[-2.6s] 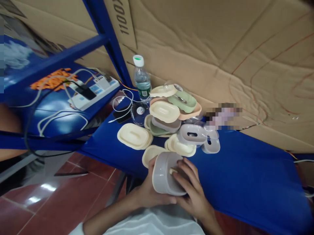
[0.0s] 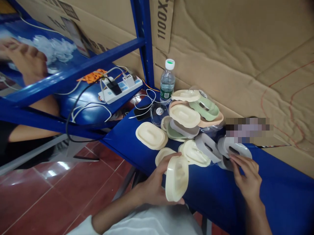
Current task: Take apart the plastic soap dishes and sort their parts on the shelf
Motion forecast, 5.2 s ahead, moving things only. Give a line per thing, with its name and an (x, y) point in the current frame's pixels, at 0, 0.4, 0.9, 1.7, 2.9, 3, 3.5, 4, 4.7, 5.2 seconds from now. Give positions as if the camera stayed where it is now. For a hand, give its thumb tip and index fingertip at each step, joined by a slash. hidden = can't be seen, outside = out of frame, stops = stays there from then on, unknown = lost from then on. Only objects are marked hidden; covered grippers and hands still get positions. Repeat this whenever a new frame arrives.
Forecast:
grey slotted soap dish tray: (235, 150) (260, 180) (258, 185) stops
cream soap dish base: (177, 178) (176, 177) (184, 169) (217, 142) (230, 143) (230, 143) (230, 143) (231, 144) (218, 195) (217, 185)
cream soap dish base: (165, 156) (165, 156) (165, 156) (173, 163) (183, 182) (183, 183) (183, 181) (184, 181) (173, 173) (174, 173)
grey slotted soap dish tray: (209, 148) (209, 148) (209, 148) (209, 148) (192, 192) (192, 194) (187, 205) (191, 209) (184, 189) (183, 190)
left hand: (182, 211)/(175, 160) (182, 209)/(174, 159) (191, 197)/(178, 155) (167, 178)/(172, 172) (170, 188)/(178, 187) (170, 189)/(178, 186) (171, 188)/(178, 186) (172, 189)/(178, 187) (168, 184)/(170, 182) (168, 183)/(170, 183)
right hand: (232, 163)/(229, 159) (254, 191)/(260, 185) (203, 188)/(211, 176) (219, 157)/(222, 144) (185, 204)/(182, 195) (186, 203)/(183, 194) (205, 203)/(205, 191) (232, 156)/(232, 149) (222, 207)/(225, 197) (214, 197)/(212, 187)

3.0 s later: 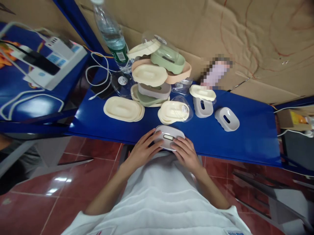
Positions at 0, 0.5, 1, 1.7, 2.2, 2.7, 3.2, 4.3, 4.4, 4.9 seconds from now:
cream soap dish base: (203, 93) (203, 93) (203, 94) (199, 137) (197, 130) (198, 134) stops
cream soap dish base: (168, 138) (168, 137) (169, 137) (158, 134) (158, 134) (160, 134) (160, 134) hidden hidden hidden
grey slotted soap dish tray: (169, 137) (168, 143) (170, 143) (161, 136) (161, 136) (163, 135) (162, 138) (160, 140) (160, 140) (162, 145)
clear lid with sticker: (205, 99) (205, 99) (205, 99) (205, 99) (205, 99) (201, 105) (205, 106) (161, 135) (161, 136) (162, 140)
left hand: (159, 147)/(164, 142) (160, 146)/(164, 142) (161, 146)/(164, 143) (156, 144)/(156, 142) (156, 144)/(156, 142) (157, 144)/(158, 142) (156, 145)/(159, 143) (154, 148)/(152, 131) (155, 148)/(152, 131) (156, 153)/(154, 137)
right hand: (175, 152)/(170, 146) (188, 144)/(185, 136) (205, 103)/(205, 98) (202, 143)/(203, 135) (195, 139)/(192, 133) (206, 112)/(209, 104) (209, 109)/(210, 101) (172, 146)/(159, 141) (171, 146)/(158, 141) (166, 152)/(162, 142)

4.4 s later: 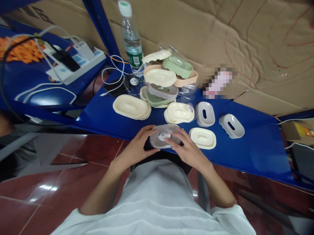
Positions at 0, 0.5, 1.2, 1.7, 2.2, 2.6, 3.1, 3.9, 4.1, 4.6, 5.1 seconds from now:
grey slotted soap dish tray: (165, 137) (166, 141) (246, 121) (244, 121) (250, 118) (255, 120) stops
clear lid with sticker: (165, 135) (167, 139) (246, 119) (245, 119) (250, 116) (255, 118) stops
cream soap dish base: (180, 112) (180, 112) (175, 117) (163, 126) (143, 138) (148, 137) (159, 134) (169, 139) stops
clear lid with sticker: (186, 111) (186, 111) (186, 111) (186, 111) (186, 111) (186, 111) (186, 111) (186, 111) (185, 112) (182, 113) (186, 122)
left hand: (158, 148)/(157, 130) (159, 153)/(159, 134) (170, 130)/(175, 123) (156, 142)/(166, 137) (135, 156)/(143, 151) (140, 151)/(147, 148) (153, 145)/(155, 142) (158, 147)/(161, 140) (159, 148)/(162, 142) (161, 146)/(162, 140) (161, 146)/(161, 134)
right hand: (175, 147)/(163, 139) (170, 153)/(167, 140) (243, 122)/(255, 118) (242, 125)/(255, 119) (249, 119)/(258, 117) (254, 121)/(263, 119) (201, 142)/(199, 132) (186, 132)/(186, 121) (181, 123)/(184, 116) (183, 127)/(188, 115) (180, 134)/(186, 118)

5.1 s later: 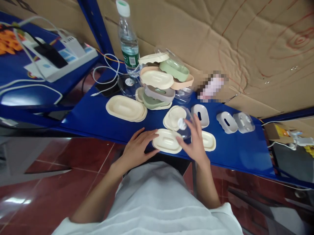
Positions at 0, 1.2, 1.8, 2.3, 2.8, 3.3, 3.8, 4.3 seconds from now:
grey slotted soap dish tray: (201, 116) (201, 116) (201, 116) (200, 116) (183, 135) (166, 138) (163, 140) (166, 140)
cream soap dish base: (167, 141) (166, 138) (167, 138) (167, 138) (159, 137) (159, 150) (163, 140) (166, 140)
clear lid with sticker: (183, 124) (169, 139) (199, 131) (222, 130) (222, 130) (222, 130) (222, 130) (219, 129)
left hand: (158, 148)/(158, 136) (158, 147)/(160, 136) (158, 147)/(162, 140) (157, 146)/(158, 144) (146, 150)/(147, 147) (150, 151)/(151, 144) (152, 150)/(155, 145) (155, 148)/(157, 144)
right hand: (177, 136)/(183, 120) (172, 151)/(168, 138) (203, 140)/(206, 130) (201, 130)/(205, 122) (184, 151)/(181, 145) (176, 156)/(173, 150) (173, 154)/(164, 148) (223, 132)/(225, 128)

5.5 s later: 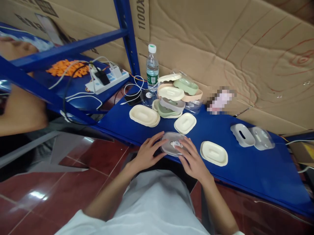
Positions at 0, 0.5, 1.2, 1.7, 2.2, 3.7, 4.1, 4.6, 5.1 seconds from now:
grey slotted soap dish tray: (243, 135) (243, 135) (243, 135) (243, 135) (243, 135) (249, 146) (240, 157) (191, 147) (172, 142)
cream soap dish base: (214, 153) (214, 153) (214, 153) (214, 153) (214, 153) (214, 153) (214, 153) (187, 158) (172, 144)
grey slotted soap dish tray: (174, 144) (179, 142) (178, 140) (176, 141) (176, 143) (227, 133) stops
clear lid with sticker: (176, 143) (180, 141) (179, 139) (177, 141) (177, 142) (229, 132) stops
left hand: (165, 153)/(168, 139) (167, 152)/(169, 140) (166, 151)/(167, 137) (166, 149)/(166, 138) (166, 149)/(165, 139) (168, 150)/(172, 148) (201, 166)/(202, 160) (177, 159)/(182, 153) (162, 153)/(167, 149)
right hand: (181, 157)/(175, 147) (183, 155)/(183, 142) (181, 154)/(181, 142) (180, 156)/(179, 143) (180, 156)/(178, 143) (244, 154)/(247, 153) (245, 177)/(247, 174) (195, 164)/(194, 157) (179, 157)/(174, 149)

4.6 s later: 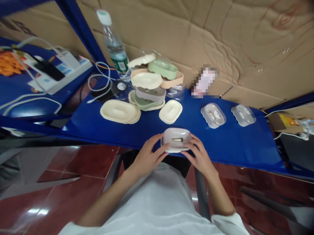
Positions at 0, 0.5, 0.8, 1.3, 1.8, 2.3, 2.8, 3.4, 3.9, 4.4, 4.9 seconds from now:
grey slotted soap dish tray: (177, 138) (155, 138) (149, 135) (149, 134) (148, 135) (149, 135) (148, 136) (150, 142) (152, 148) (153, 135) (151, 139)
cream soap dish base: (176, 149) (157, 139) (152, 135) (151, 134) (151, 135) (152, 135) (151, 135) hidden hidden (155, 134) (154, 138)
cream soap dish base: (170, 112) (170, 112) (170, 112) (170, 112) (179, 120) (180, 120) stops
cream soap dish base: (147, 80) (147, 80) (147, 80) (147, 80) (147, 80) (147, 80) (147, 86) (151, 133) (154, 133) (167, 117) (168, 118)
left hand: (165, 153)/(169, 146) (148, 149)/(152, 145) (144, 147)/(147, 142) (142, 145)/(145, 141) (143, 146)/(145, 142) (144, 145)/(145, 142) (144, 145)/(145, 142) (144, 145)/(141, 137) (147, 145)/(146, 135) (146, 144)/(148, 137) (144, 146)/(146, 141)
right hand: (184, 154)/(182, 147) (167, 150)/(160, 144) (161, 146)/(155, 140) (164, 141)/(158, 129) (177, 132)/(181, 129) (170, 111)/(167, 98) (152, 97)/(150, 92) (160, 149)/(156, 142) (164, 145)/(157, 139) (174, 131)/(171, 126) (171, 89)/(171, 76)

